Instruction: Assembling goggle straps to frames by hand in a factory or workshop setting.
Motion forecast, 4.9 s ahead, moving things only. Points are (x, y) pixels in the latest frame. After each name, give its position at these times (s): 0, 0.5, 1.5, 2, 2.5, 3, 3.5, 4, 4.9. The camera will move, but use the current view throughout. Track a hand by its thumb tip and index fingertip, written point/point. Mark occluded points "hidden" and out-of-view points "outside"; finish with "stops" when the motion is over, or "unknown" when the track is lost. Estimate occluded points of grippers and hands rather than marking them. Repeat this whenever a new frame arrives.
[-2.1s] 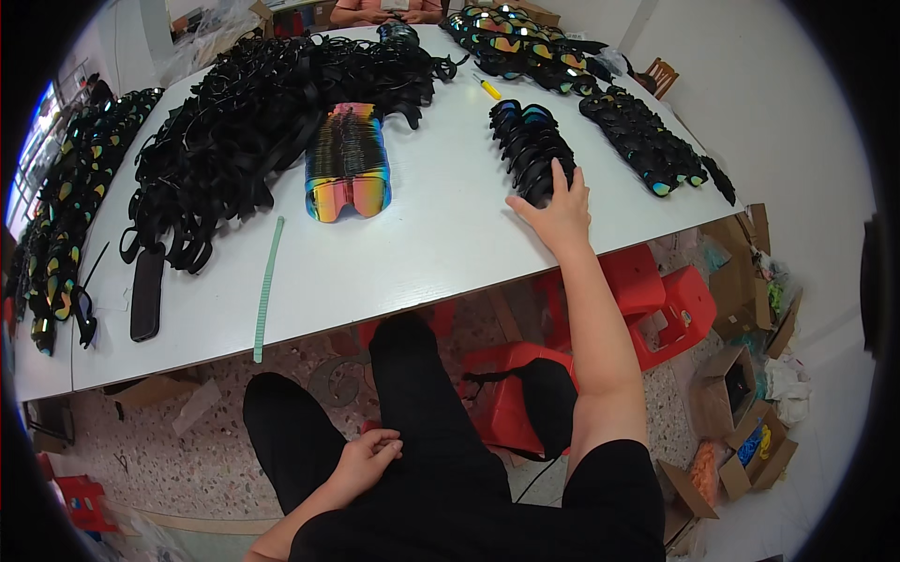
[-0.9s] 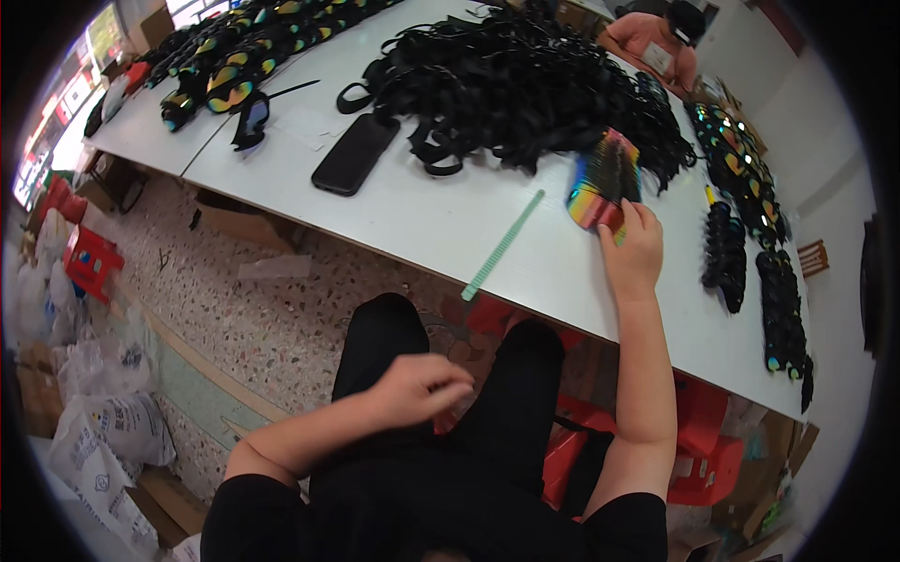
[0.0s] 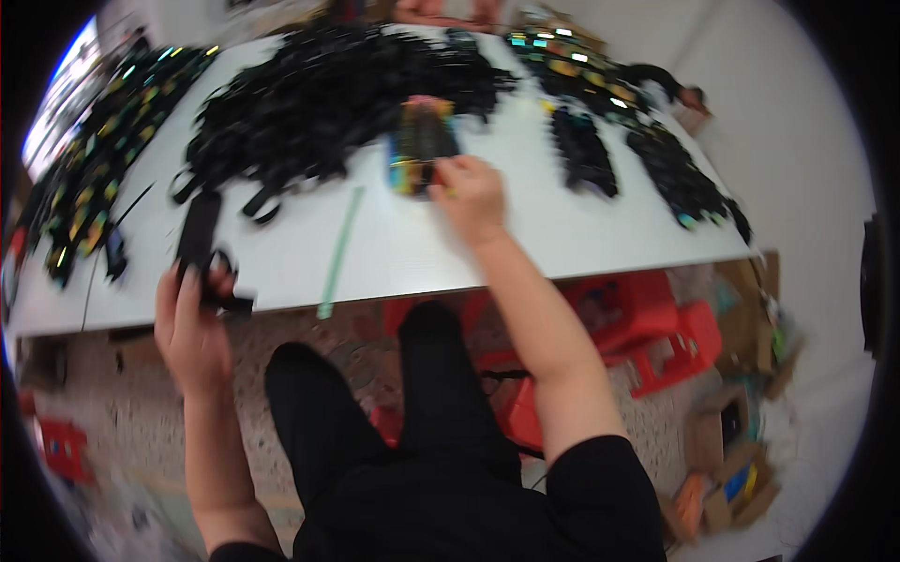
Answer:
rainbow mirrored goggle lens: (440, 178) (451, 259) (450, 417) (430, 394) (431, 396) (386, 405) (380, 403) (369, 412) (369, 414)
black goggle frame: (215, 284) (336, 394) (419, 400) (392, 393) (398, 396) (398, 397) (394, 397) (387, 413) (386, 414)
left hand: (186, 276)/(193, 257) (311, 386)/(318, 383) (411, 387)/(411, 398) (380, 375)/(386, 376) (389, 376)/(394, 380) (354, 385)/(364, 380) (352, 401)/(355, 375) (384, 443)/(370, 385) (383, 444)/(369, 387)
right hand: (439, 190)/(441, 165) (455, 291)/(456, 263) (454, 421)/(436, 400) (432, 416)/(442, 390) (438, 414)/(446, 389) (416, 421)/(425, 395) (413, 422)/(419, 396) (398, 430)/(404, 408) (396, 436)/(396, 415)

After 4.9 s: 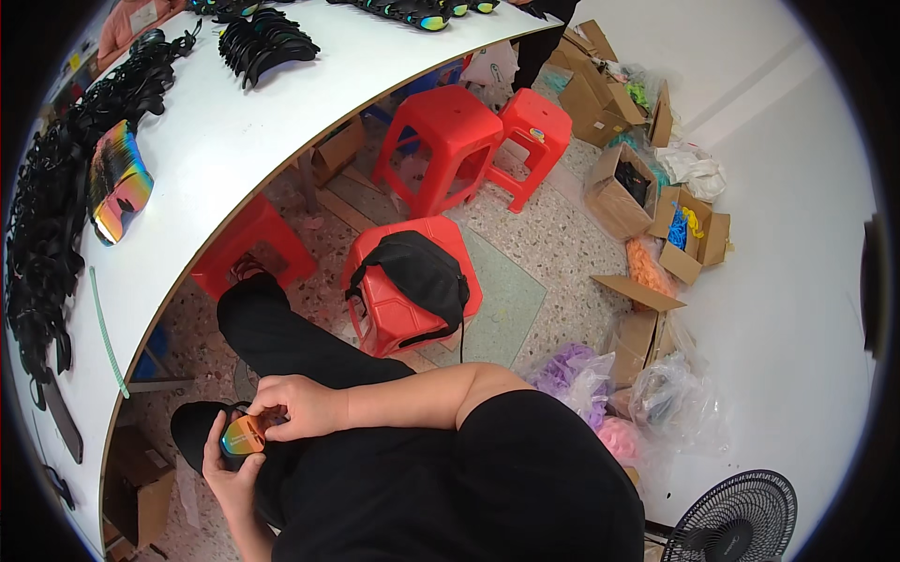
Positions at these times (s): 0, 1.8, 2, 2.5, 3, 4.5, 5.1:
black goggle frame: (247, 424) (265, 431) (259, 428) (250, 418) (252, 418) (245, 429) (244, 425)
right hand: (272, 436)/(255, 418) (281, 413)/(257, 400) (277, 405)/(259, 395) (284, 435)/(255, 390) (289, 440)/(257, 401) (262, 424)/(248, 412) (278, 447)/(241, 409)

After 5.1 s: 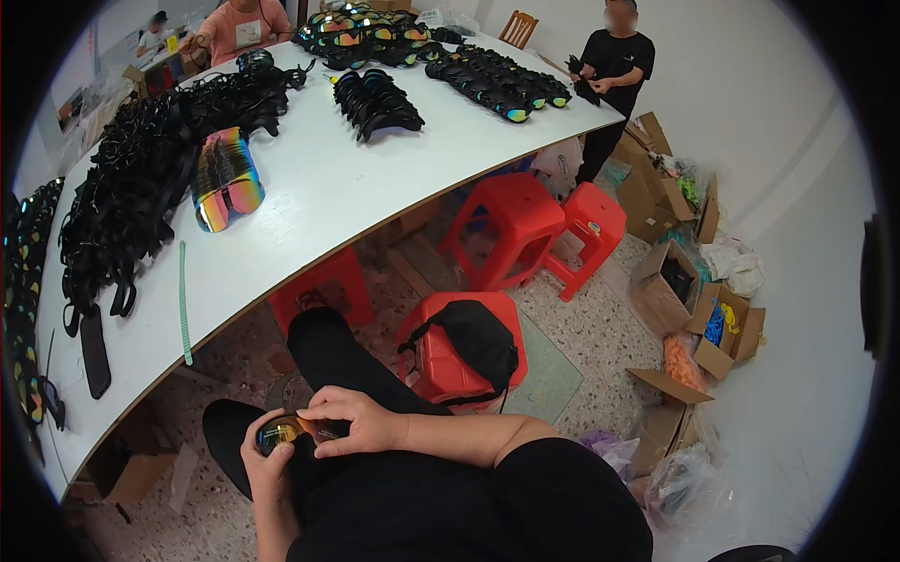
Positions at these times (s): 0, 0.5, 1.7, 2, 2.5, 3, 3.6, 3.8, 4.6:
rainbow mirrored goggle lens: (295, 431) (295, 433) (339, 423) (343, 411) (347, 406) (345, 410) (345, 411) (345, 412) (336, 412)
black goggle frame: (295, 429) (295, 430) (339, 420) (344, 408) (348, 402) (345, 405) (346, 407) (346, 407) (337, 407)
left hand: (289, 445)/(276, 413) (292, 453)/(277, 422) (326, 433)/(314, 418) (327, 421)/(319, 408) (331, 414)/(320, 402) (330, 422)/(319, 407) (330, 420)/(319, 408) (331, 421)/(320, 409) (324, 423)/(313, 412)
right hand: (323, 455)/(298, 413) (320, 457)/(310, 424) (332, 392)/(325, 407) (340, 374)/(332, 393) stops

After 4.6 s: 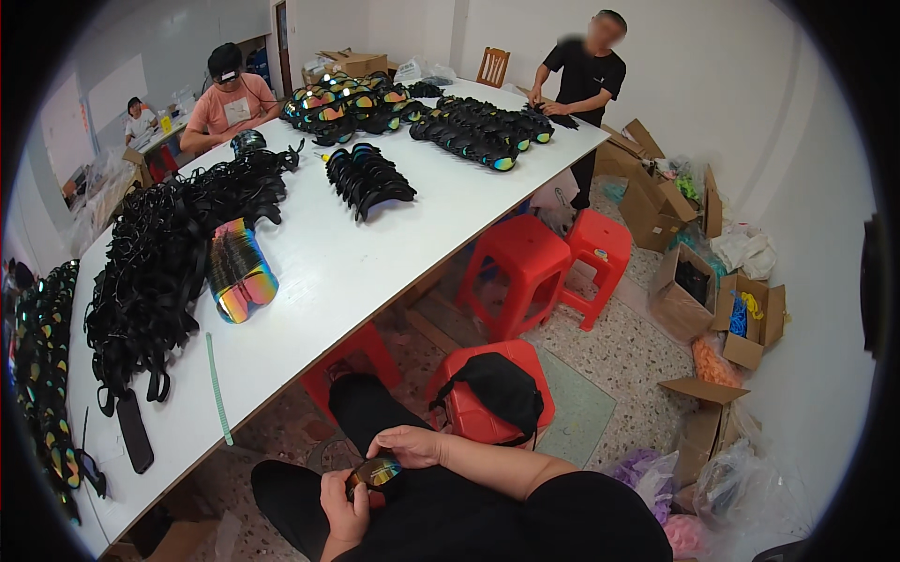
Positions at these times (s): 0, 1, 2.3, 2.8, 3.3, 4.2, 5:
rainbow mirrored goggle lens: (373, 473) (386, 474) (391, 484) stops
black goggle frame: (373, 469) (385, 471) (390, 482) stops
left hand: (363, 485)/(351, 475) (377, 483)/(363, 473) (379, 494)/(366, 481) stops
right hand: (378, 437)/(370, 453) (447, 198)/(443, 197) (378, 465)/(374, 472) (385, 462)/(378, 470) (384, 459)/(383, 466) (372, 403)/(367, 393) (389, 466)/(380, 470)

